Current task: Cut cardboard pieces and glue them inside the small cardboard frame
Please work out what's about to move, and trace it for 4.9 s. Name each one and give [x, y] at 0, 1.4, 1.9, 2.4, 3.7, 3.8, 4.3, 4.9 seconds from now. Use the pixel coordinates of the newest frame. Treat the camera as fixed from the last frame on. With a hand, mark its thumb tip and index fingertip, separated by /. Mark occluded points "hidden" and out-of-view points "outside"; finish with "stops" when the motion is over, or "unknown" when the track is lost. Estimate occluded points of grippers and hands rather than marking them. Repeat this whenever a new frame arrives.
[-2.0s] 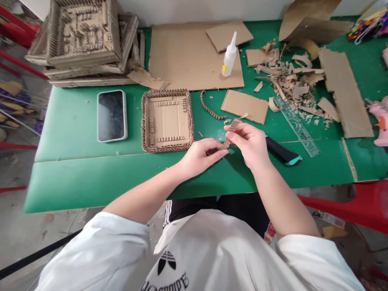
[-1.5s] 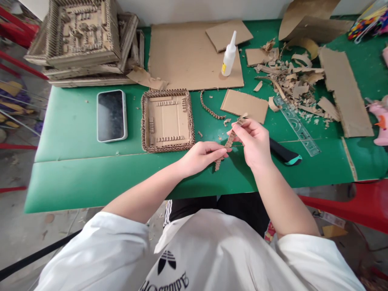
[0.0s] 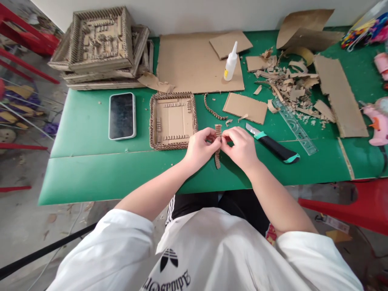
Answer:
corrugated cardboard strip: [218, 145] [214, 139] [222, 145] [220, 148] [165, 119] [161, 122] stops
left hand: [220, 140]/[217, 140] [216, 129]/[210, 137] [222, 136]/[220, 139] [221, 138]/[217, 143] [165, 112]/[156, 96] [162, 113]/[157, 102] [159, 110]/[162, 103] [158, 116]/[168, 112]
right hand: [224, 137]/[223, 142] [235, 131]/[233, 134] [224, 135]/[220, 133] [226, 136]/[222, 138] [168, 145]/[171, 132] [161, 146]/[163, 139] [160, 135]/[157, 132] [158, 139]/[156, 136]

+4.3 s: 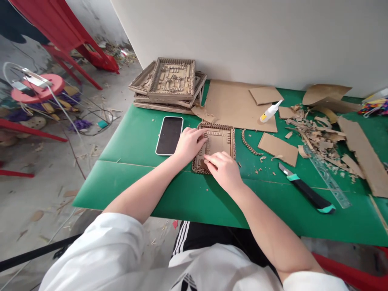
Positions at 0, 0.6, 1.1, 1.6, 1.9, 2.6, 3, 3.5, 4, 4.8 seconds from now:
corrugated cardboard strip: [204, 149] [206, 148] [205, 150] [205, 150] [205, 150] [205, 149] [205, 149] [206, 149] [206, 153] [208, 157]
left hand: [206, 137]/[208, 131] [203, 142]/[210, 140] [202, 141]/[207, 140] [202, 142]/[208, 139] [201, 142]/[208, 139] [200, 141]/[206, 138] [202, 142]/[208, 140] [203, 142]/[209, 140] [208, 146]/[208, 140] [209, 150]/[208, 140]
right hand: [206, 161]/[202, 156] [205, 164]/[200, 160] [203, 165]/[198, 160] [205, 164]/[200, 160] [204, 165]/[199, 162] [203, 165]/[198, 161] [203, 165]/[199, 162] [203, 166]/[200, 165] [204, 169]/[202, 169] [212, 159]/[210, 161]

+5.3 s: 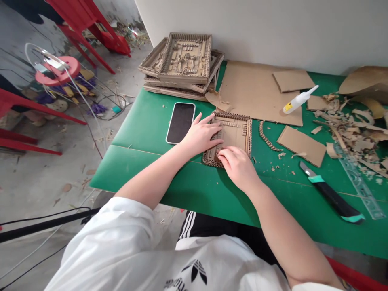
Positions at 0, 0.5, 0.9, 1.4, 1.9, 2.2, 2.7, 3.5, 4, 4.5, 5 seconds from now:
corrugated cardboard strip: [219, 147] [219, 146] [219, 144] [218, 143] [219, 143] [219, 142] [238, 143] [233, 147] [233, 147] [233, 147] [224, 130]
left hand: [222, 141]/[222, 130] [221, 138]/[222, 130] [221, 136]/[222, 130] [220, 138]/[223, 130] [220, 138]/[223, 129] [219, 132]/[224, 128] [234, 145]/[235, 147] [232, 148]/[231, 149] [231, 148]/[230, 148] [234, 147]/[230, 149] [227, 132]/[229, 127]
right hand: [220, 157]/[219, 157] [216, 161]/[215, 157] [218, 159]/[214, 158] [217, 158]/[213, 156] [218, 158]/[212, 157] [222, 155]/[215, 154] [246, 141]/[246, 132] [235, 149]/[233, 146] [236, 149]/[232, 147] [238, 149]/[235, 150] [269, 136]/[269, 128]

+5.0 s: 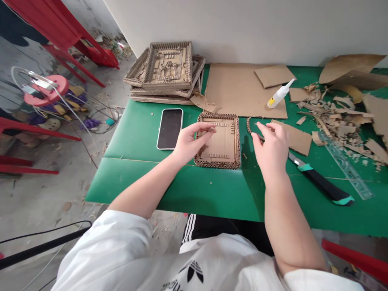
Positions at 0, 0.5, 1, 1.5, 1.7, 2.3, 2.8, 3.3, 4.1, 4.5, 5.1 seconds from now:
corrugated cardboard strip: [210, 131] [220, 139] [209, 143] stops
left hand: [212, 132]/[214, 127] [216, 139]/[218, 138] [206, 134]/[213, 133] [209, 136]/[213, 132] [209, 137]/[212, 129] [209, 135]/[210, 129] [205, 134]/[213, 130] [202, 135]/[212, 131] [202, 133]/[212, 129] [203, 132]/[211, 130] [212, 138]/[216, 127]
right hand: [254, 132]/[253, 124] [227, 145]/[222, 143] [210, 150]/[208, 152] [212, 154]/[205, 153] [214, 153]/[206, 152] [214, 154]/[206, 154] [213, 154]/[204, 152] [214, 153]/[206, 152] [213, 152]/[205, 146] [214, 152]/[206, 148] [259, 135]/[256, 129]

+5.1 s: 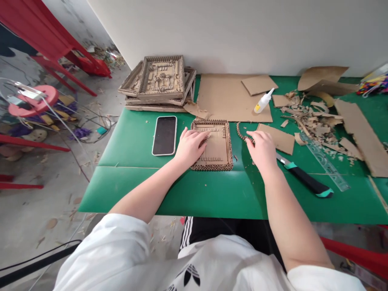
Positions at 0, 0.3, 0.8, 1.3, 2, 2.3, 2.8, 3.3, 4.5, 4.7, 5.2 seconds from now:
small square cardboard frame: [212, 145] [212, 145] [212, 145] [213, 145] [227, 136] [224, 146] [220, 147] [202, 125] [220, 156] stops
corrugated cardboard strip: [203, 145] [202, 147] [203, 143] [229, 149] [259, 159] [257, 161] [253, 164] [252, 165] [193, 133] [194, 134] [191, 141]
left hand: [205, 143]/[208, 132] [202, 136]/[203, 125] [194, 135]/[193, 125] [197, 139]/[195, 125] [221, 154]/[245, 151] [217, 157]/[241, 152] [215, 160]/[234, 155] [191, 136]/[169, 108] [194, 131]/[195, 132] [193, 131]/[194, 132] [188, 138]/[188, 128]
right hand: [247, 138]/[245, 132] [233, 152]/[231, 145] [202, 138]/[207, 138] [229, 137]/[231, 139] [270, 153]/[270, 157] [267, 154]/[266, 158] [263, 156]/[262, 159] [261, 156]/[259, 159] [226, 136]/[225, 137] [228, 141]/[228, 142] [227, 133]/[226, 136]

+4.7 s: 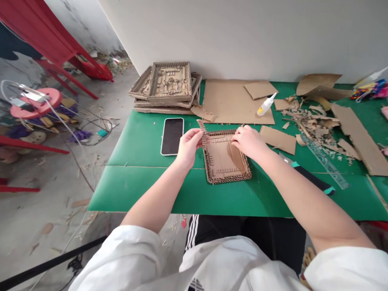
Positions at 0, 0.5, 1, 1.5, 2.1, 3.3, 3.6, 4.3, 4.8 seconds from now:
corrugated cardboard strip: [203, 135] [200, 141] [205, 139] [205, 143] [206, 143] hidden hidden hidden hidden
left hand: [202, 132]/[202, 133] [197, 139]/[197, 129] [206, 132]/[207, 137] [212, 145]/[210, 139] [211, 148]/[210, 139] [212, 149]/[209, 138] [212, 149]/[209, 138] [212, 149]/[209, 138] [217, 152]/[215, 140]
right hand: [234, 141]/[233, 143] [233, 134]/[231, 137] [234, 141]/[233, 143] [233, 150]/[231, 142] [231, 148]/[231, 142] [236, 149]/[230, 141] [246, 141]/[240, 133] [245, 137]/[243, 140] [383, 173]/[379, 166]

